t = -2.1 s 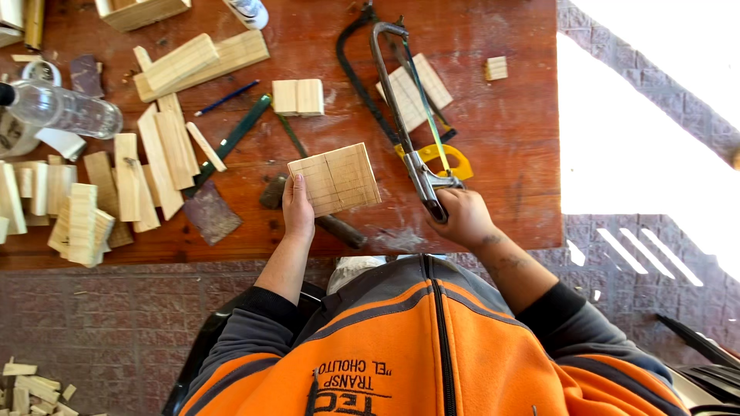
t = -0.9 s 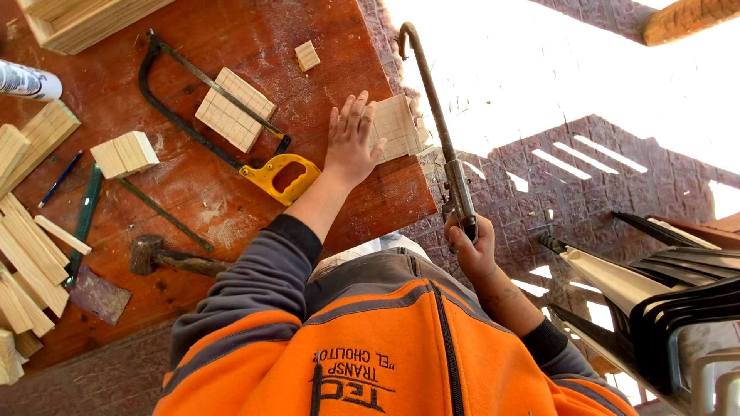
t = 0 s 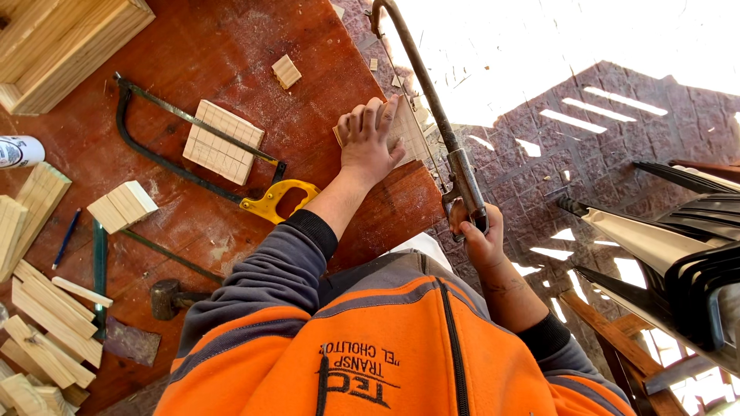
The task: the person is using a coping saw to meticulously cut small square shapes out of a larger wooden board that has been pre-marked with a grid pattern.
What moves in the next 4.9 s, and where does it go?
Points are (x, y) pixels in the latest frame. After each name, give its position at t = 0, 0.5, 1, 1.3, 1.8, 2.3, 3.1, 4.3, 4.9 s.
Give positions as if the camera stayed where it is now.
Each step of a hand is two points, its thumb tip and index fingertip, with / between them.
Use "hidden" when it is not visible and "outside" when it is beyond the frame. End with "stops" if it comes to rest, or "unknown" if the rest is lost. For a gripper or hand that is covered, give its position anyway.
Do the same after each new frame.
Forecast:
grey metal hacksaw: (436, 119) (434, 114) (409, 59) (421, 79) (453, 139) (417, 76) (434, 111) (415, 59) (424, 93)
left hand: (398, 146)/(394, 98) (398, 144)/(395, 99) (401, 140)/(394, 98) (403, 138)/(394, 97) (404, 136)/(394, 97) (404, 138)/(394, 96) (406, 136)/(397, 99) (407, 141)/(400, 108) (394, 131)/(379, 114)
right hand: (459, 223)/(458, 231) (463, 207)/(469, 225) (424, 136)/(431, 159) (437, 163)/(446, 185) (485, 234)/(491, 255) (437, 151)/(444, 169) (453, 207)/(457, 224) (419, 123)/(422, 142) (436, 172)/(446, 184)

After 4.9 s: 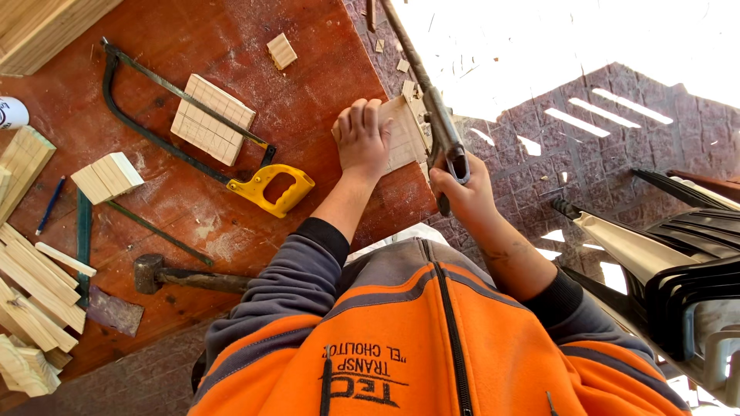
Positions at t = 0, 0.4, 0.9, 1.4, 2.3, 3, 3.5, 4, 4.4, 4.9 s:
grey metal hacksaw: (422, 89) (417, 79) (414, 71) (394, 50) (446, 126) (452, 143) (453, 150) (455, 148) (452, 147) (458, 149)
left hand: (391, 122)/(377, 104) (413, 152)/(390, 97) (419, 152)/(397, 99) (417, 156)/(398, 101) (415, 141)/(397, 101) (411, 136)/(398, 101) (410, 138)/(394, 101) (420, 133)/(395, 96) (426, 137)/(396, 94) (428, 136)/(388, 94)
right hand: (427, 173)/(436, 185) (444, 133)/(436, 128) (449, 95)/(449, 102) (410, 77)/(413, 82) (462, 216)/(466, 227) (470, 221)/(468, 230) (465, 221)/(461, 230) (467, 218)/(466, 225) (468, 220)/(469, 223) (463, 223)/(463, 225)

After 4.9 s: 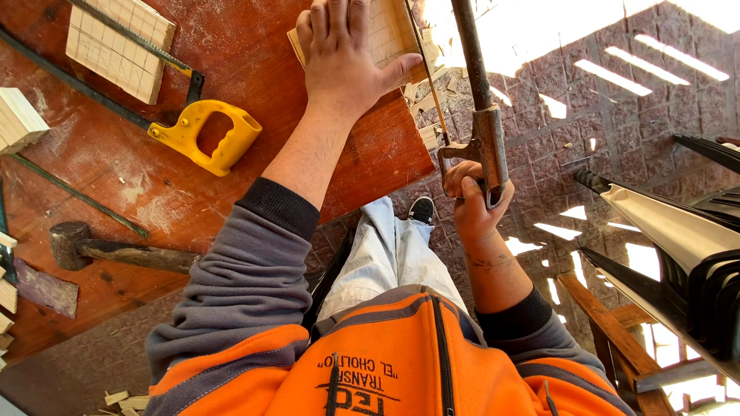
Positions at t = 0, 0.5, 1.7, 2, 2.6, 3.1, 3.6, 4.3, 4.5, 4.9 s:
grey metal hacksaw: (460, 69) (467, 69) (456, 60) (457, 75) (457, 65) (455, 83) (450, 53) (456, 67) (464, 96) (462, 89)
left hand: (419, 55)/outside (392, 32)/outside (393, 30)/outside (393, 31)/outside (394, 33)/outside (397, 33)/outside (398, 33)/outside (402, 35)/outside (400, 38)/outside (407, 37)/outside
right hand: (465, 181)/(464, 185) (473, 176)/(474, 180) (470, 170)/(467, 183) (470, 185)/(469, 198) (466, 159)/(460, 174) (465, 184)/(464, 197) (455, 144)/(449, 156) (464, 163)/(455, 172) (480, 210)/(479, 223) (477, 190)/(462, 197)

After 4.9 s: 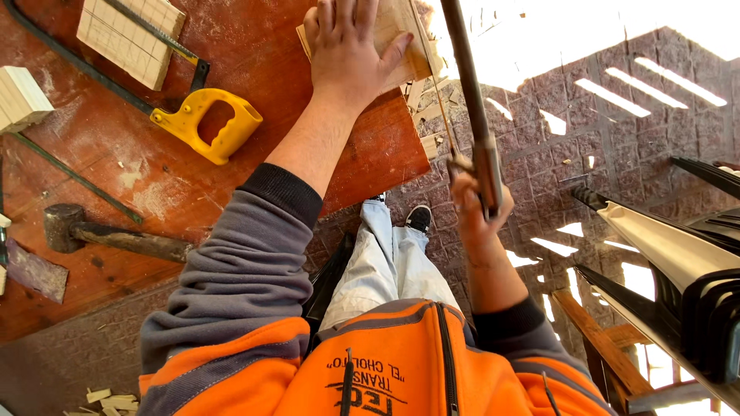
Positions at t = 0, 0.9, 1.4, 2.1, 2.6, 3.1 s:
grey metal hacksaw: (460, 87) (459, 60) (466, 73) (473, 75) (466, 78) (467, 78)
right hand: (472, 187)/(457, 194) (466, 168)/(460, 175) (477, 187)/(475, 193) (483, 186)/(483, 191) stops

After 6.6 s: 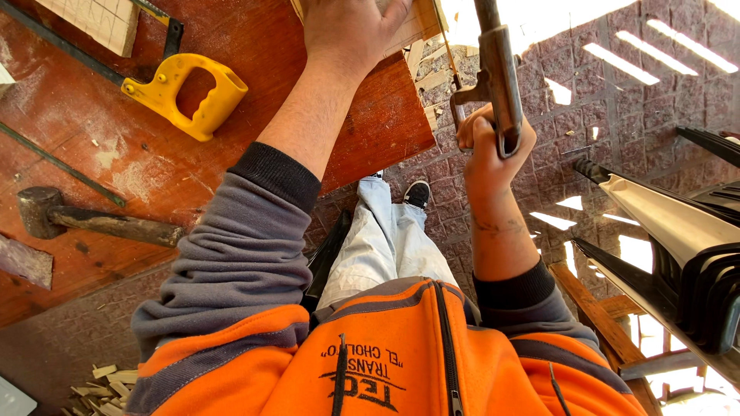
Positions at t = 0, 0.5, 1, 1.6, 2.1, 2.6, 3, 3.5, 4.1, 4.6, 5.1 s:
grid-marked wooden board: hidden hidden (375, 22) (368, 19) (368, 16) (366, 10) stops
grey metal hacksaw: (476, 40) (479, 56) (485, 48) (463, 23) (473, 10) outside outside outside outside outside (478, 50)
right hand: (477, 126)/(469, 143) (476, 140)/(470, 155) (474, 148)/(476, 159) (453, 101)/(456, 122) (460, 102)/(466, 116) (481, 110)/(493, 133) (475, 126)/(489, 140) (464, 115)/(475, 129) (465, 113)/(479, 131) (465, 114)/(474, 132) (486, 183)/(498, 201)

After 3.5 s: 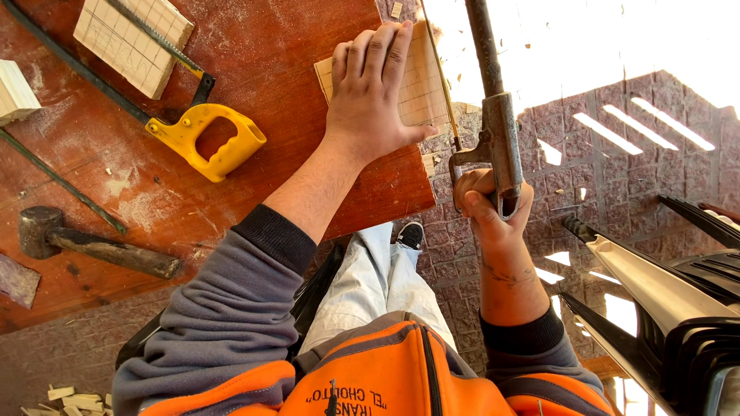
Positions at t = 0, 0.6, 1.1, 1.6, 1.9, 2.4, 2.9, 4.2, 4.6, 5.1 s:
grey metal hacksaw: (473, 74) (478, 85) (475, 94) (483, 134) (484, 135) (478, 108) (477, 91) (496, 154) (486, 108) (495, 156)
left hand: (438, 134)/(406, 25) (438, 128)/(404, 26) (438, 125)/(405, 29) (436, 127)/(404, 40) (437, 125)/(405, 40) (436, 124)/(407, 33) (442, 124)/(408, 33) unknown
right hand: (468, 193)/(477, 205) (469, 189)/(481, 205) (469, 191)/(476, 207) (485, 254)/(494, 271) (484, 249)/(497, 266) (479, 212)/(492, 235) (474, 181)/(482, 197) (506, 269)/(515, 278) (485, 196)/(488, 215) (504, 271)/(511, 278)

